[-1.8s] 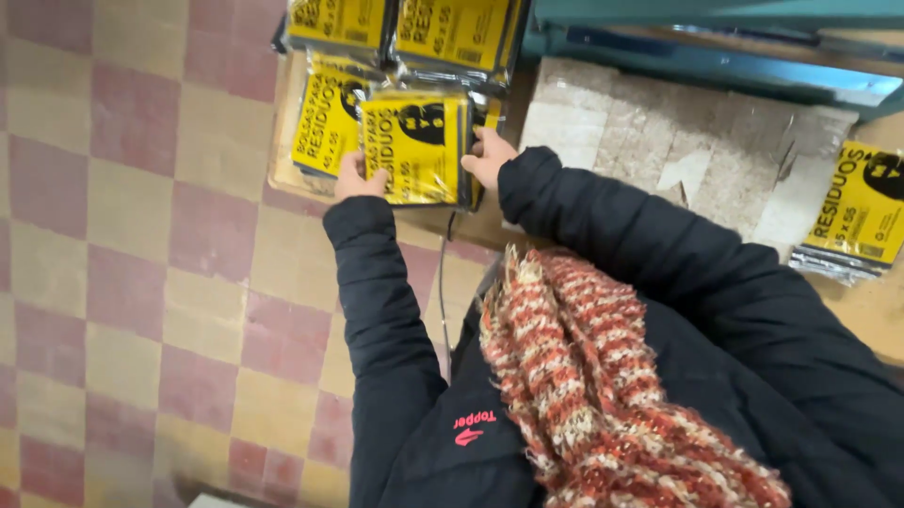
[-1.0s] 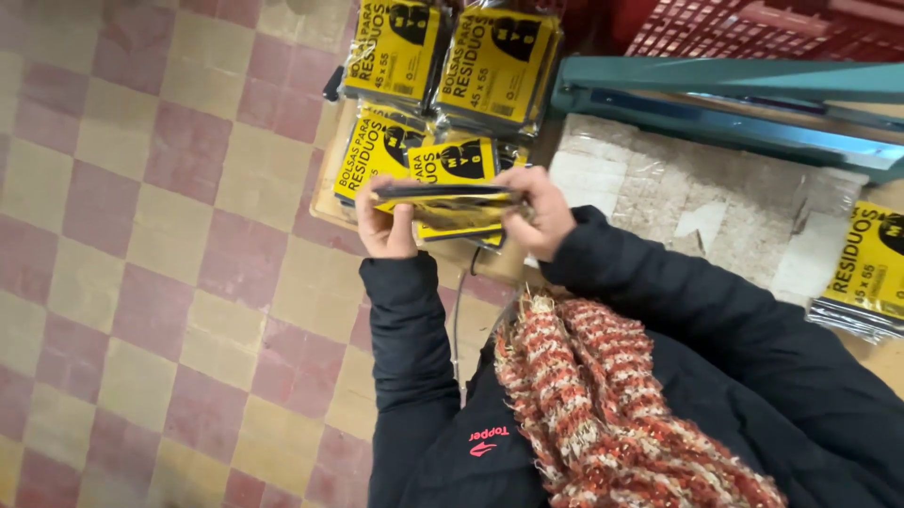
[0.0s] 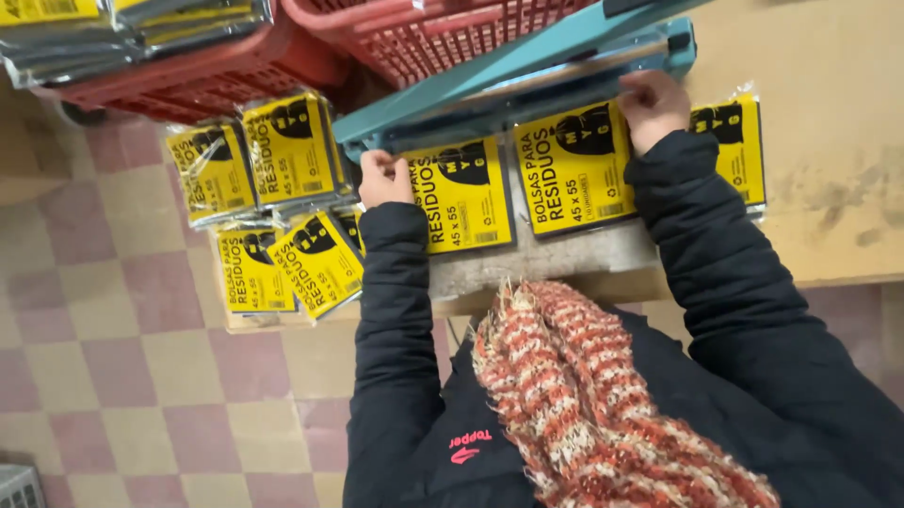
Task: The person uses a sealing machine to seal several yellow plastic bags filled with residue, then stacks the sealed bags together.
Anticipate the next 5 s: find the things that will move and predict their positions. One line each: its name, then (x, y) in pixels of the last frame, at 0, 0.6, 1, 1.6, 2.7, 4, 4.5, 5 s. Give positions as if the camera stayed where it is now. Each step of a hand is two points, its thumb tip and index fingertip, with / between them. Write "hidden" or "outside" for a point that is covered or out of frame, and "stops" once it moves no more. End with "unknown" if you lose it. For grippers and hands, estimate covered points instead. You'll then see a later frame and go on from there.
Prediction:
yellow pack of trash bags: (455, 195) (452, 164) (452, 155) (446, 142) (455, 139) (455, 139) (443, 128) (460, 135)
yellow pack of trash bags: (573, 168) (573, 132) (567, 135) (554, 123) (568, 113) (549, 110) stops
teal heat sealer: (520, 79) (520, 79) (520, 79) (520, 79) hidden hidden hidden (499, 77)
left hand: (400, 160)/(390, 162) (396, 156)/(387, 161) (402, 146)/(391, 158) (480, 177)/(440, 127) (573, 224)/(577, 147) (411, 226)/(408, 249) (456, 171)/(431, 156) (468, 161)/(424, 131)
right hand: (625, 99)/(625, 84) (631, 61)/(644, 47) (628, 62)/(632, 62) (540, 156)/(538, 106) unknown

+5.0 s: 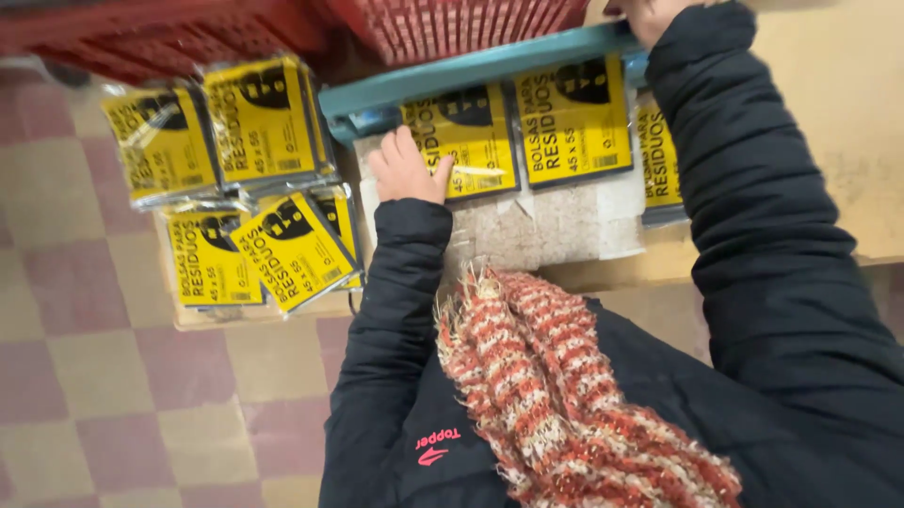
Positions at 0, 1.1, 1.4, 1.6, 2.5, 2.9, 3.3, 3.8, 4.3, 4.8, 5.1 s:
yellow pack of trash bags: (460, 141) (499, 158) (468, 184) (485, 182) hidden hidden hidden hidden hidden hidden hidden
yellow pack of trash bags: (573, 120) (618, 114) (509, 148) (493, 157) (663, 179) hidden hidden hidden hidden hidden hidden
yellow pack of trash bags: (292, 251) (292, 251) (292, 251) (292, 251) (277, 252) (297, 242) (200, 310) (165, 327) (320, 289) (424, 189) (411, 183)
yellow pack of trash bags: hidden hidden hidden hidden (316, 239) (316, 239) (294, 248) (240, 277) (437, 229) (534, 150) (543, 144)
teal heat sealer: (487, 71) (466, 98) stops
left hand: (450, 159)/(405, 125) (455, 182)/(434, 163) (447, 178)/(432, 166) (450, 182)/(435, 168) (282, 267)/(252, 270) (293, 243)/(280, 237) (219, 297)/(201, 285) (189, 321)/(175, 317) (280, 270)/(278, 273) (368, 165)/(355, 160) (358, 143)/(339, 160)
right hand: outside/(616, 11) (654, 89)/(659, 63) (549, 116)/(562, 97) (518, 136)/(537, 111) (690, 139)/(687, 128) (349, 242)/(345, 207) (362, 173)/(348, 158) (320, 208)/(313, 210) (515, 180)/(529, 173) (586, 117)/(615, 86) (592, 105)/(620, 84)

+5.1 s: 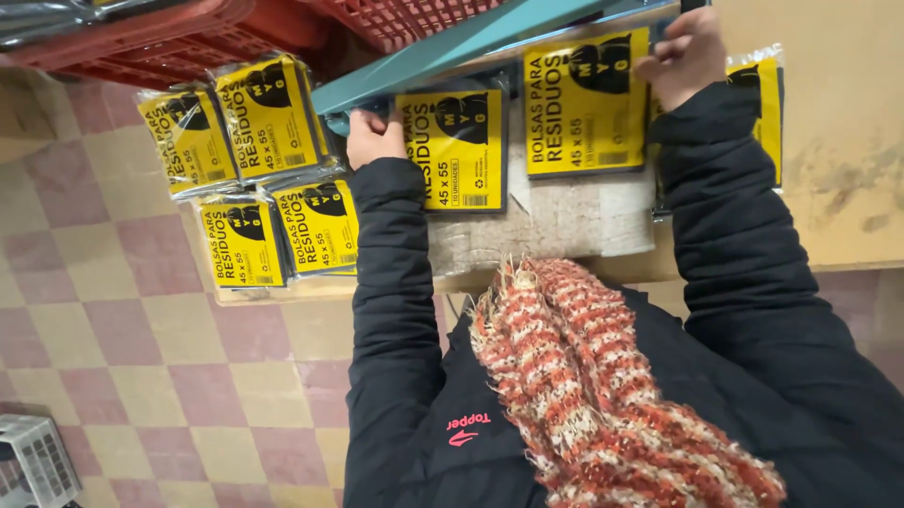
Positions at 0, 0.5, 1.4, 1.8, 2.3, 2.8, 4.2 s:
yellow pack of trash bags: (449, 150) (453, 140) (458, 131) (459, 129) (459, 129) (459, 129) (480, 121)
yellow pack of trash bags: (586, 104) (585, 108) (579, 108) (582, 96) (589, 101) (600, 89) (600, 89)
teal heat sealer: (494, 40) (494, 40) (494, 40) (493, 34) (499, 50) (506, 43) (521, 34)
left hand: (397, 112)/(378, 130) (390, 104)/(379, 126) (499, 197)/(476, 142) (574, 197)/(583, 130) (571, 181)/(577, 119) (485, 169)/(456, 193) (467, 145)/(422, 111)
right hand: (641, 60)/(674, 33) (638, 54)/(658, 50) (636, 54)/(646, 48) outside outside outside outside

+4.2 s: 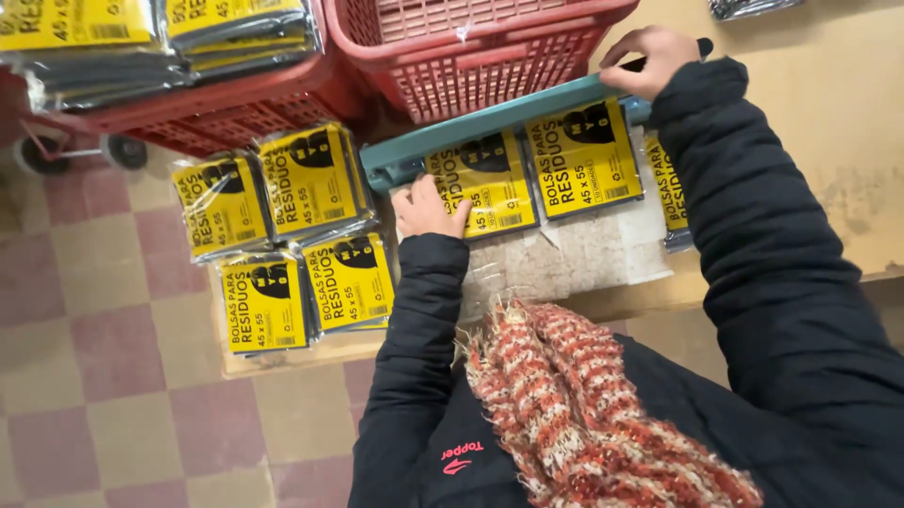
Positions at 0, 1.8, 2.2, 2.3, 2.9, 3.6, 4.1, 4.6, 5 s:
yellow pack of trash bags: (583, 157) (626, 192) hidden hidden hidden hidden hidden hidden hidden
stack of yellow packs: (667, 186) (623, 205) (621, 191) (617, 199) (489, 222) (562, 213) (659, 244) (710, 248) (740, 264)
teal heat sealer: (516, 116) (322, 152) stops
left hand: (467, 205)/(430, 177) (605, 273)/(608, 268) (642, 252)/(643, 238) (635, 256)/(635, 244) (470, 253)/(478, 257) (511, 228)/(509, 202) (623, 261)/(615, 200) (682, 275)/(671, 202) (713, 285)/(709, 212)
right hand: (610, 73)/(615, 64) (658, 164)/(657, 157) (621, 171)/(638, 146) (597, 180)/(613, 152) (485, 219)/(485, 211) (574, 200)/(541, 199) (629, 183)/(595, 180) (694, 262)/(659, 247) (735, 307)/(702, 283)

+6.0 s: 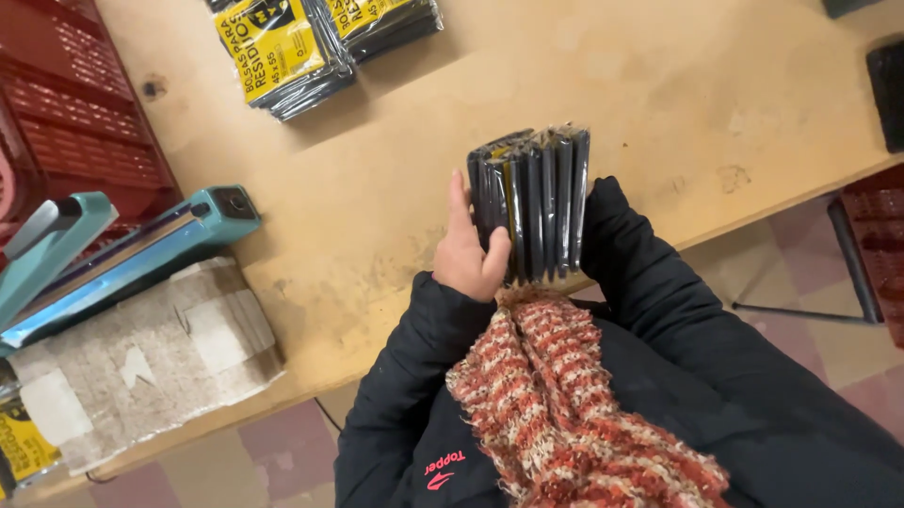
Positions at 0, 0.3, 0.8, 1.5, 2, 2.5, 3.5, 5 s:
stack of yellow packs: (530, 205) (509, 177) (494, 48) outside (445, 30) hidden hidden hidden
left hand: (498, 233)/(450, 172) (507, 228)/(443, 154) (491, 79)/(484, 72) (545, 21)/(548, 39) (398, 301)/(397, 275) (324, 381)/(317, 360) (202, 377)/(189, 368) (178, 244)/(169, 249)
right hand: (555, 192)/(533, 173) (532, 185)/(519, 149) (495, 34)/outside outside unknown

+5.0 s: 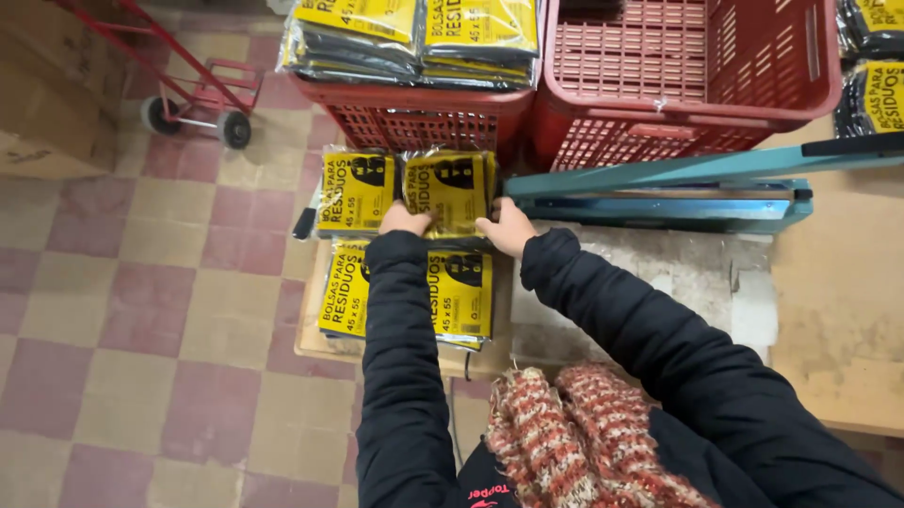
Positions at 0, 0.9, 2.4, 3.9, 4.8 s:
teal heat sealer: (671, 183) (671, 183) (671, 183) (671, 183) (715, 165)
yellow pack of trash bags: (446, 198) (585, 264) (617, 235) (630, 231) (630, 224)
yellow pack of trash bags: (451, 190) (592, 242) (719, 233) (734, 235) (734, 219)
left hand: (432, 212)/(405, 206) (544, 261)/(541, 246) (594, 204)/(580, 202) (719, 276)/(712, 209) (722, 352)/(769, 293)
right hand: (475, 223)/(489, 205) (621, 246)/(620, 231) (766, 187)/(773, 178) (740, 246)/(770, 201) (784, 127)/(783, 151)

